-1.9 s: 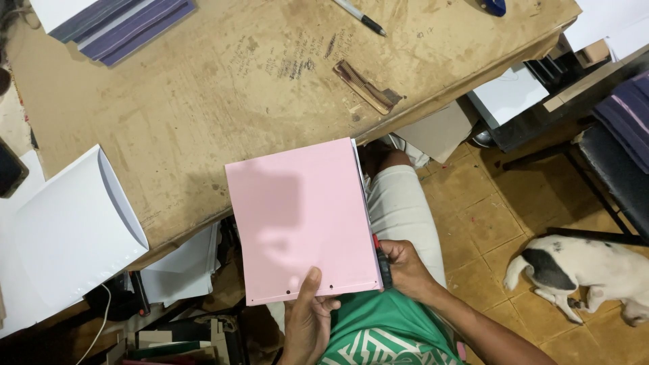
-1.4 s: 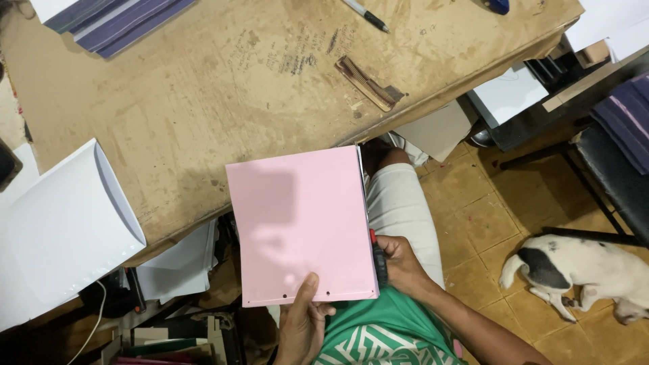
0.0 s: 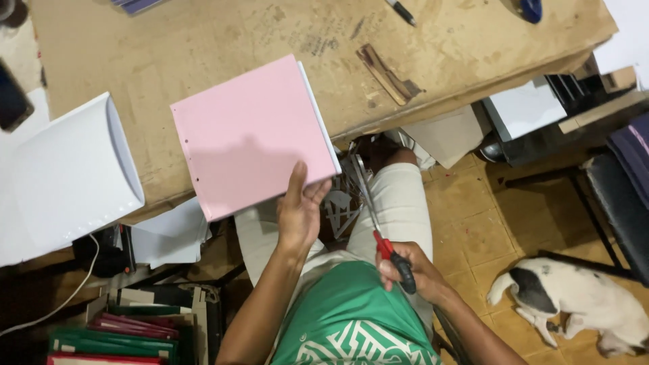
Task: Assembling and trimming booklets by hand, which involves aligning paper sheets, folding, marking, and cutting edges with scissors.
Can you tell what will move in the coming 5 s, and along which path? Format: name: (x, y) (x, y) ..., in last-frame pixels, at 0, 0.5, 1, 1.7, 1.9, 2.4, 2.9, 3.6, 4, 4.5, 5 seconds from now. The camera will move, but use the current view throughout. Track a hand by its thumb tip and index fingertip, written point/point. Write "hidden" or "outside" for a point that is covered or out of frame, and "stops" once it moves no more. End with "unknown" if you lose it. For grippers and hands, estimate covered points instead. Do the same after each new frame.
booklet with pink front and white back: (255, 138) (279, 147) (278, 149) (278, 152) (279, 153) (285, 163) (285, 179) (285, 178) (286, 179) (287, 181) (294, 205)
red and black handled scissors: (379, 235) (373, 235) (368, 233) (369, 236) (369, 238) (369, 229) (368, 238) (369, 234) (370, 236) (381, 249) (373, 237)
left hand: (305, 169)/(310, 161) (321, 183)/(335, 187) (323, 187)/(331, 187) (323, 187)/(332, 186) (322, 188)/(333, 189) (302, 206)/(314, 203) (304, 221)/(314, 219) (305, 221)/(316, 221) (305, 221)/(312, 219) (306, 224)/(313, 220) (309, 250)/(316, 241)
right hand: (381, 265)/(380, 271) (374, 262)/(367, 271) (363, 261)/(369, 269) (360, 262)/(379, 272) (359, 262)/(379, 273) (363, 257)/(370, 263) (369, 270)/(374, 271) (364, 261)/(372, 264) (360, 260)/(373, 267) (376, 276)/(384, 285) (362, 263)/(364, 261)

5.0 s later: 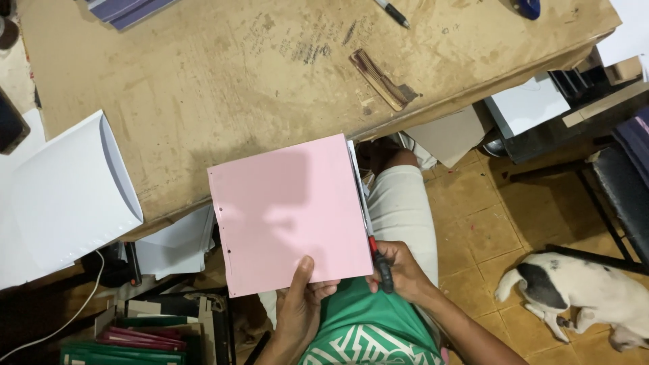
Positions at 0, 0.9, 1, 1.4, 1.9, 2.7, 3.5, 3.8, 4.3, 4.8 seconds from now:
booklet with pink front and white back: (290, 215) (289, 217) (288, 200) (237, 151) (235, 149) (222, 97) (209, 98) (209, 98) (209, 98) hidden
folded white paper sheet: (71, 191) (71, 191) (71, 191) (71, 191) (71, 191) (71, 191) (71, 191) (78, 190) (14, 148) (194, 79)
red and black handled scissors: (372, 243) (383, 227) (396, 219) (420, 202) (433, 25) (429, 40) stops
left hand: (307, 260)/(315, 250) (301, 264)/(301, 248) (296, 245)/(290, 236) (169, 203)/(151, 188) (259, 199)/(265, 194) (169, 85)/(170, 50) (191, 208)/(120, 166) (103, 246)/(78, 208) (6, 204)/outside (121, 187)/(98, 165)
right hand: (362, 270)/(364, 269) (369, 252)/(374, 258) (379, 242)/(379, 246) (407, 221)/(423, 212) (439, 58)/(449, 47) (262, 73)/(271, 51) (281, 96)/(275, 75) (259, 109)/(257, 84) (163, 259)/(163, 239) (243, 94)/(267, 106)

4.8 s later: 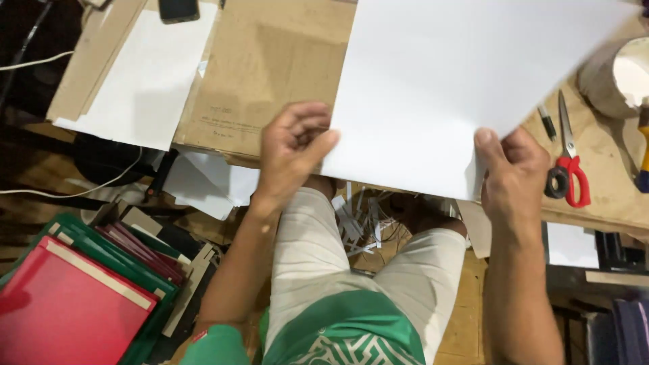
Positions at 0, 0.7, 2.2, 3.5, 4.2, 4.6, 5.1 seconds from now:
folded white paper sheet: (436, 91) (413, 90) (410, 99) (402, 101) (401, 96) (400, 97) (394, 106)
left hand: (334, 133)/(323, 105) (351, 138)/(347, 117) (369, 159)/(367, 151) (432, 171)/(436, 166) (365, 160)/(361, 152) (369, 157)/(362, 155) (380, 101)/(380, 85)
right hand: (481, 129)/(481, 146) (450, 107)/(453, 102) (453, 169)/(456, 161) (456, 168)/(454, 163) (390, 167)/(389, 158) (445, 167)/(441, 164) (441, 66)/(448, 47)

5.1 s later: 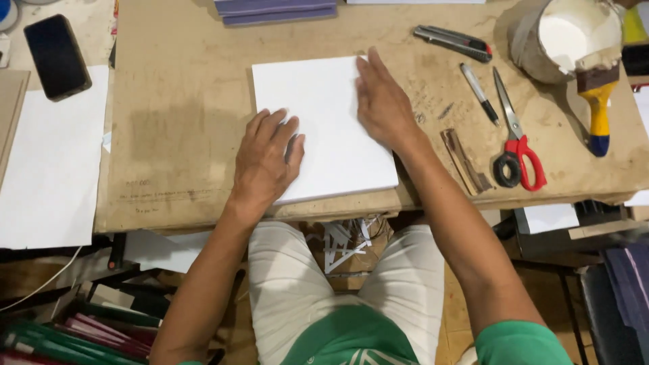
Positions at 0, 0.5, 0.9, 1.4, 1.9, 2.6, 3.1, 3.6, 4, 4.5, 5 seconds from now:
booklet with pink front and white back: hidden hidden hidden hidden hidden hidden hidden hidden hidden (421, 193) (350, 209)
folded white paper sheet: (323, 130) (323, 125) (321, 126) (322, 129) (314, 133) (314, 134) (325, 128) (328, 169) (334, 171) hidden hidden
red and black handled scissors: (517, 138) (517, 138) (517, 138) (517, 138) (517, 138) (517, 138) (517, 138) (517, 138) (517, 138) (557, 178) (471, 291)
flat wooden folding stick: (460, 162) (460, 162) (460, 162) (459, 149) (287, 201) (289, 202) (484, 151) stops
left hand: (299, 136)/(295, 120) (266, 102)/(264, 95) (266, 103)/(264, 92) (288, 203)/(285, 120) (273, 214)/(281, 119) (256, 225)/(282, 123) (342, 79)/(337, 57) (340, 93)/(341, 70) (340, 232)/(365, 207) (376, 192)/(365, 156) (329, 247)/(320, 233)
right hand: (354, 82)/(359, 57) (372, 67)/(375, 58) (377, 72)/(386, 55) (448, 168)/(466, 141) (302, 224)/(290, 188) (306, 231)/(301, 207) (397, 171)/(391, 163) (365, 141)/(364, 116) (471, 151)/(475, 139) (528, 206)/(542, 201) (452, 304)/(453, 297)

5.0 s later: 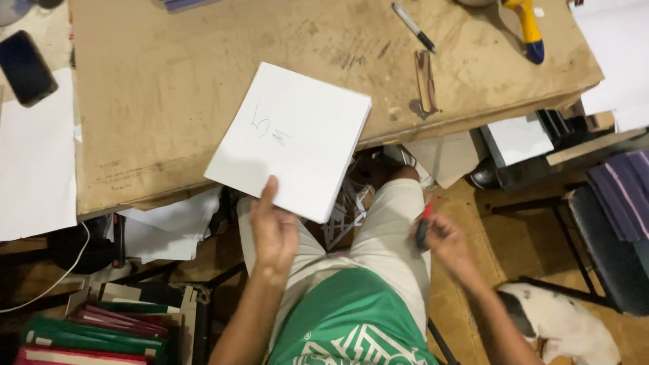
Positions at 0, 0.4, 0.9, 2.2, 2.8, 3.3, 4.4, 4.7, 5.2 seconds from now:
booklet with pink front and white back: (291, 140) (325, 130) (330, 129) (323, 131) (324, 129) (321, 133) (330, 169) (331, 170) (328, 188)
red and black handled scissors: (427, 208) (399, 237) (411, 225) (407, 220) (407, 219) (400, 227) (406, 234) (410, 241) (402, 234)
left hand: (274, 175)/(271, 170) (362, 178)/(354, 175) (373, 179)/(370, 179) (364, 184)/(364, 188) (367, 184)/(365, 185) (360, 187)/(362, 185) (335, 219)/(339, 222) (335, 220)/(340, 221) (334, 237)/(343, 237)
right hand: (416, 228)/(418, 222) (392, 260)/(382, 268) (394, 248)/(391, 259) (387, 248)/(389, 256) (386, 248)/(389, 257) (380, 255)/(387, 260) (380, 255)/(396, 265) (391, 269)/(396, 276) (380, 259)/(380, 257)

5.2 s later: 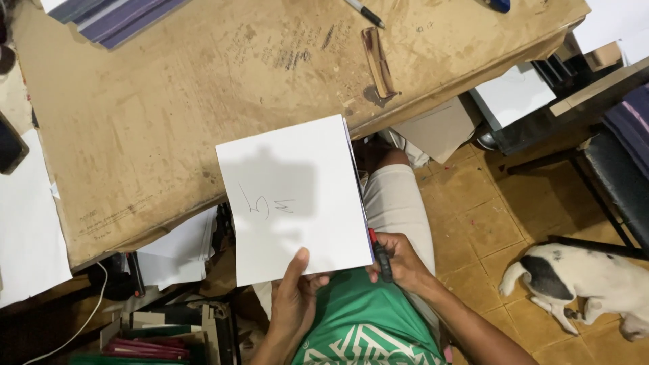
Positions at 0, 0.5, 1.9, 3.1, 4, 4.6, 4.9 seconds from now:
booklet with pink front and white back: (294, 201) (296, 203) (294, 220) (258, 148) (269, 153) stops
red and black handled scissors: (373, 237) (374, 238) (365, 230) (381, 148) (388, 244) (373, 235) (371, 234)
left hand: (305, 252)/(320, 246) (307, 254)/(319, 248) (297, 269)/(289, 245) (203, 164)/(204, 159) (316, 188)/(327, 193) (324, 193)/(335, 196) (325, 193)/(337, 196)
right hand: (364, 261)/(364, 259) (364, 262)/(368, 263) (353, 251)/(354, 252) (337, 166)/(349, 159) (387, 273)/(384, 275) (366, 257)/(372, 267) (363, 260)/(370, 267)

